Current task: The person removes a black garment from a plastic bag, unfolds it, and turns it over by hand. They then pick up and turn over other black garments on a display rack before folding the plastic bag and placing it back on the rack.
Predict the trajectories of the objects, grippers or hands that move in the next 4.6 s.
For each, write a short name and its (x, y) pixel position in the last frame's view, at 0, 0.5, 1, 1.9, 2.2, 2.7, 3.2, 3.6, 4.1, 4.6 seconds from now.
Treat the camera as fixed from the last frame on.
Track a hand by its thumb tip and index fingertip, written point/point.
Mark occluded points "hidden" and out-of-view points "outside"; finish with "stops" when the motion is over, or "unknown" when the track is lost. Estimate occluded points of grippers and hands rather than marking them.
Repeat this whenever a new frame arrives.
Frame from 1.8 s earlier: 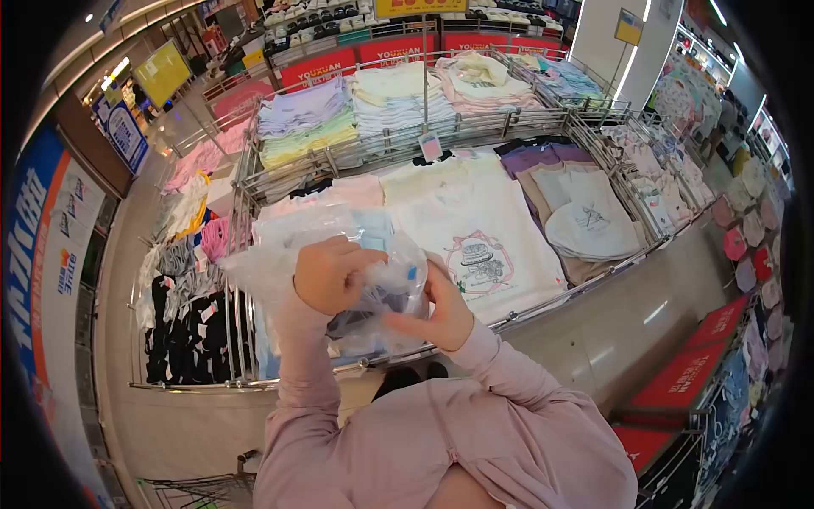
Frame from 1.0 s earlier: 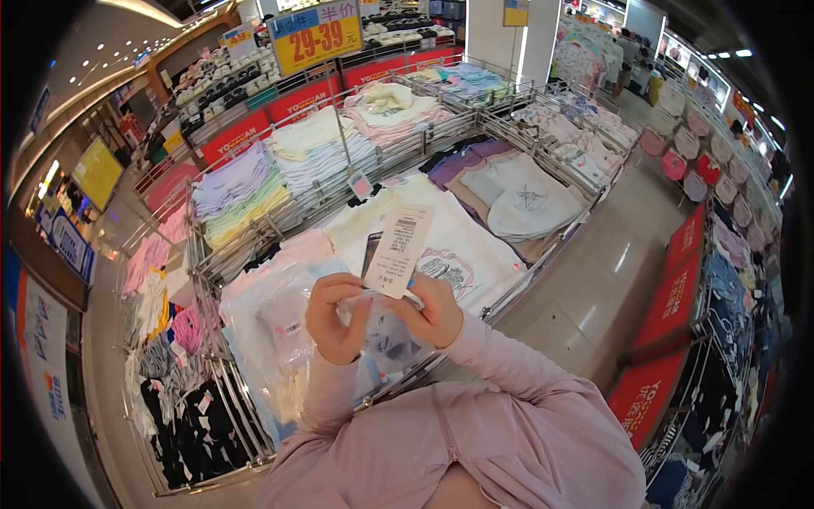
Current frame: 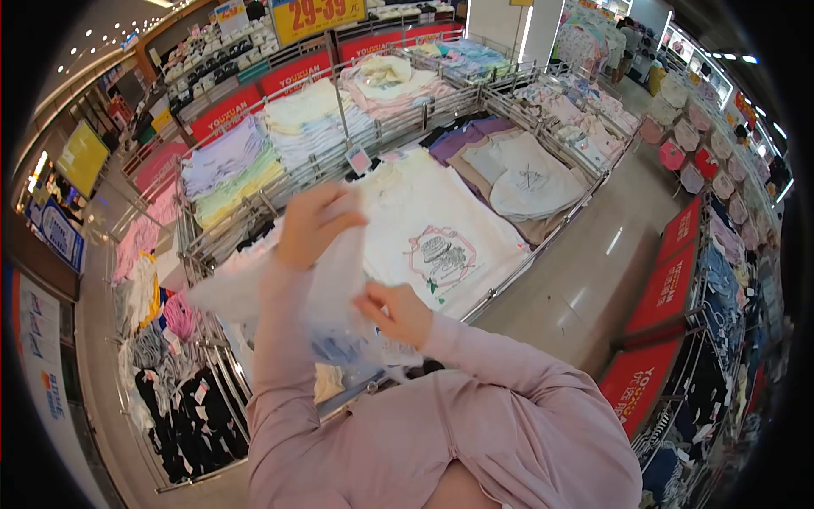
clear plastic bag: (318, 290) (334, 311) (366, 315) (388, 296) (285, 306) (262, 294) stops
black garment with bow: hidden (283, 321) (324, 332) (363, 318) (392, 304) (421, 268) (331, 307) (360, 391) (320, 452) outside
light blue garment: (341, 346) (355, 343) (371, 356) (408, 356) (467, 346) (446, 357) (425, 253) (410, 265) stops
left hand: (352, 214)/(348, 198) (303, 311)/(308, 315) (440, 370)/(446, 351) (342, 323)/(342, 320) (224, 330)/(220, 325) (420, 282)/(399, 243) (302, 314)/(316, 293) (328, 419)/(335, 380) (336, 457)/(300, 461) outside
right hand: (354, 314)/(361, 298) (404, 298)/(413, 293) (358, 347)/(353, 330) (369, 337)/(364, 316) (423, 316)/(419, 286) (429, 305)/(435, 272) (415, 275)/(428, 218) (356, 370)/(340, 371) (314, 453)/(313, 458) (242, 507)/(240, 508)

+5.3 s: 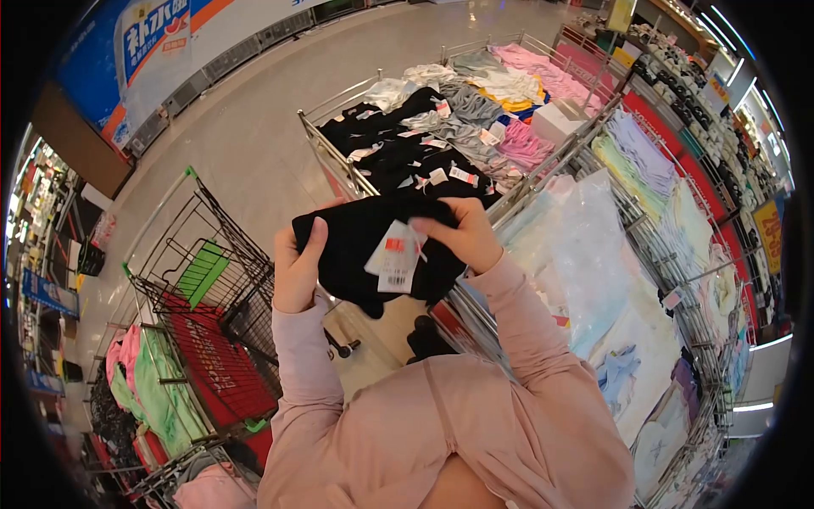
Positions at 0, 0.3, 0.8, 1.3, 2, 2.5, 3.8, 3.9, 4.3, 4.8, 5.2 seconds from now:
black garment with bow: (375, 248) (403, 180) (436, 139) (436, 123) (330, 78) (297, 62) (379, 54) (376, 49) (371, 53) (373, 21) (394, 28)
left hand: (323, 217)/(339, 207) (349, 155)/(350, 150) (448, 154)/(447, 139) (393, 161)/(406, 164) (265, 125)/(292, 118) (255, 96)/(265, 91) (356, 39)/(368, 39) (354, 35)/(370, 31) (379, 42)/(391, 45) (352, 77)/(354, 74) (373, 80)/(366, 80)
right hand: (416, 226)/(416, 218) (442, 147)/(446, 154) (444, 158)/(440, 143) (466, 83)/(454, 75) (373, 36)/(364, 32) (318, 17)/(311, 16) (409, 28)/(403, 30) (397, 31)/(393, 31) (377, 47)/(377, 41) (380, 18)/(384, 12) outside

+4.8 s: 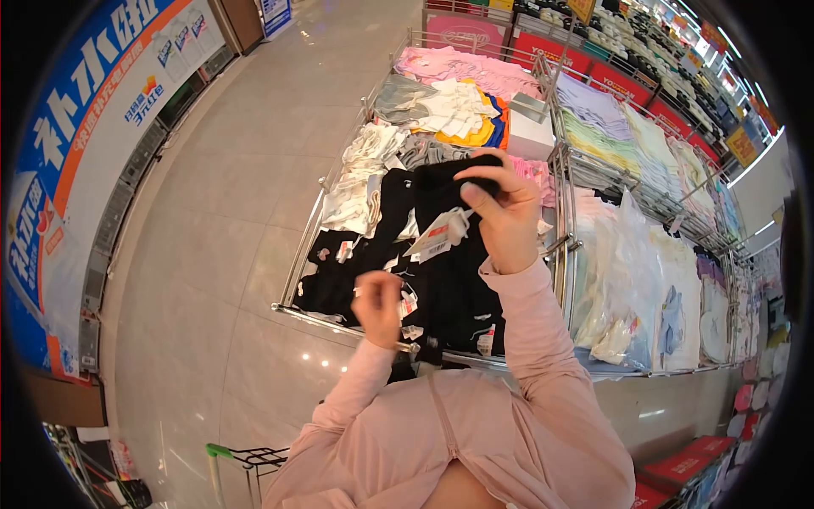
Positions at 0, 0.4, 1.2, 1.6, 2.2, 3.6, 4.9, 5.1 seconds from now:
black garment with bow: (445, 204) (464, 188) (533, 236) (576, 210) (584, 242) (545, 197) (233, 230) (232, 232)
left hand: (393, 282)/(391, 274) (411, 258)/(397, 262) (431, 239)/(440, 207) (497, 200)/(494, 193) (521, 241)/(531, 236) (534, 184)/(524, 157) (213, 220)/(189, 186) (250, 282)/(261, 219)
right hand: (457, 192)/(461, 174) (475, 191)/(487, 162) (597, 249)/(619, 222) (658, 182)/(674, 163) (630, 283)/(640, 263) (564, 203)/(565, 175) (249, 204)/(253, 195) (232, 190)/(238, 186)

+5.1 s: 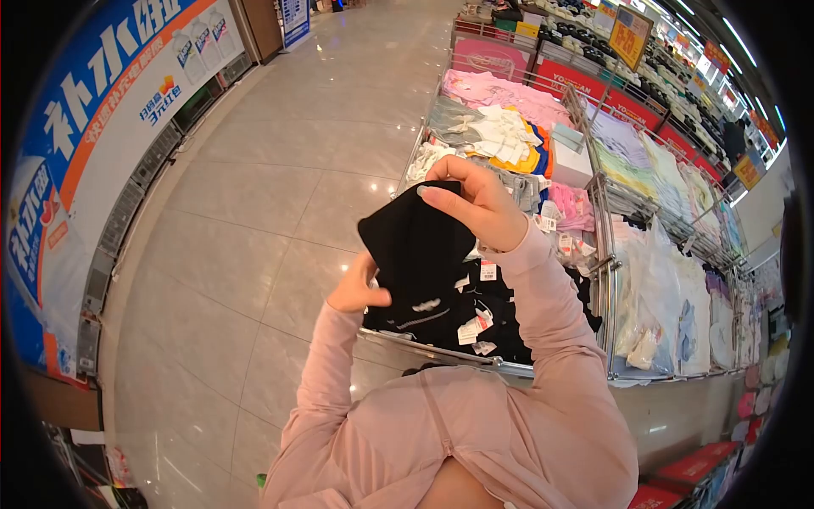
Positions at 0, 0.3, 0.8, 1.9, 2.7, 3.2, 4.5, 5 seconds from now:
black garment with bow: (417, 242) (429, 229) (367, 267) (394, 240) (379, 189) (355, 183) (401, 238) (398, 220)
left hand: (397, 299)/(399, 231) (403, 247)/(403, 225) (324, 232)/(353, 228) (393, 218)/(418, 214) (348, 150)/(357, 158) (355, 145)/(369, 165) (393, 228)/(412, 235) (397, 225)/(416, 243)
right hand: (428, 195)/(428, 191) (451, 153)/(448, 156) (385, 286)/(365, 276) (356, 273)/(380, 250) (381, 204)/(404, 188) (345, 190)/(375, 182) (413, 280)/(405, 276) (397, 225)/(417, 215)

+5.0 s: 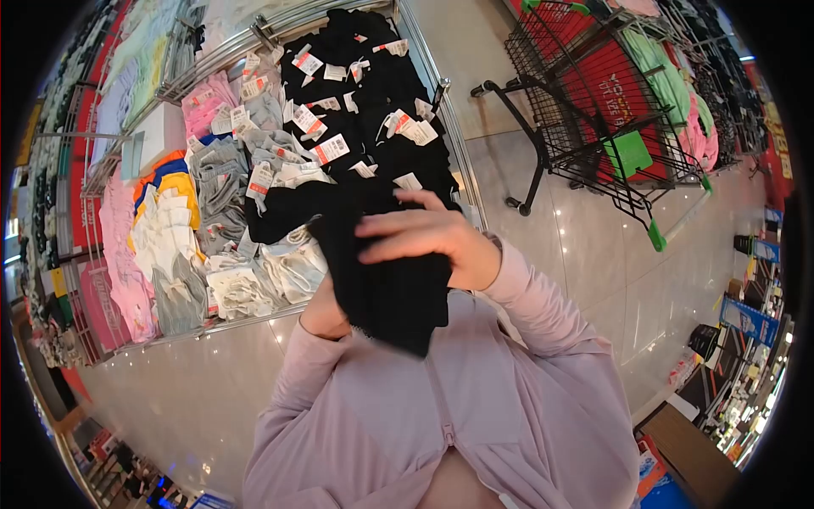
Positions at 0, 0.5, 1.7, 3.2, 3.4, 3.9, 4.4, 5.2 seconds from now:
black garment with bow: (388, 280) (371, 300) (568, 246) (553, 208) (545, 219) (455, 234) (430, 229) (444, 216)
second black garment with bow: hidden (363, 224) (432, 228) (455, 193) (425, 181) (295, 190) (273, 221) (271, 303)
left hand: (388, 278)/(389, 238) (359, 324)/(361, 305) (438, 237)/(434, 222) (438, 216)/(454, 192) (421, 211)/(428, 204) (293, 201)/(280, 169) (246, 239)/(233, 201) (228, 329)/(226, 293)
right hand: (406, 274)/(375, 253) (400, 253)/(404, 222) (601, 254)/(585, 236) (567, 223)/(564, 196) (562, 235)/(552, 206) (471, 227)/(459, 203) (445, 212)/(459, 200) (272, 309)/(284, 205)

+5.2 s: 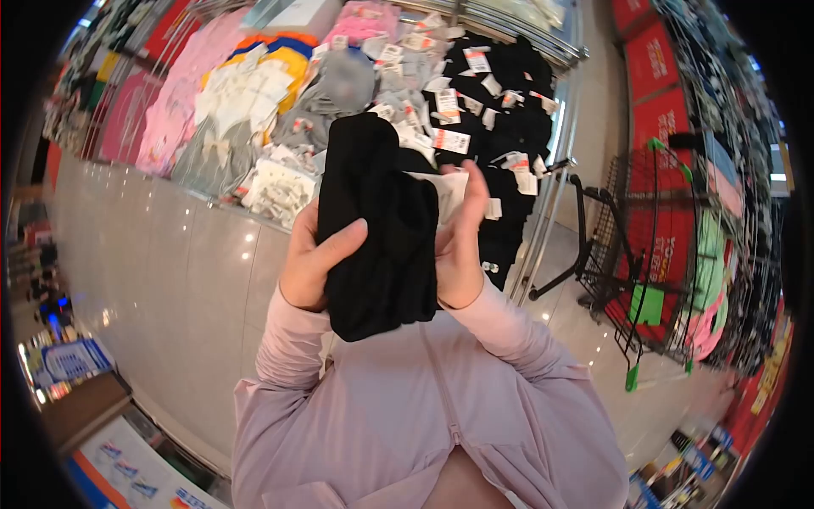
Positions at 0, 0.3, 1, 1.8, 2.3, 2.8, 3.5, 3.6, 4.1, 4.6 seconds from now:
second black garment with bow: (378, 229) (280, 258) (105, 211) (176, 133) (198, 123) (201, 107) (433, 256) (479, 246) (508, 213) (562, 231)
left hand: (358, 224)/(365, 189) (250, 258)/(259, 220) (79, 220)/(87, 196) (132, 113)/(149, 101) (173, 135)/(184, 122) (183, 131)/(170, 108) (402, 272)/(432, 209) (450, 269)/(468, 207) (495, 242)/(487, 203) (492, 264)/(494, 243)
right hand: (393, 236)/(468, 164) (344, 248)/(328, 188) (171, 263)/(151, 224) (182, 133)/(182, 119) (210, 137)/(207, 124) (209, 153)/(204, 131) (412, 281)/(455, 256) (462, 273)/(504, 247) (509, 240)/(528, 215) (551, 257)/(568, 232)

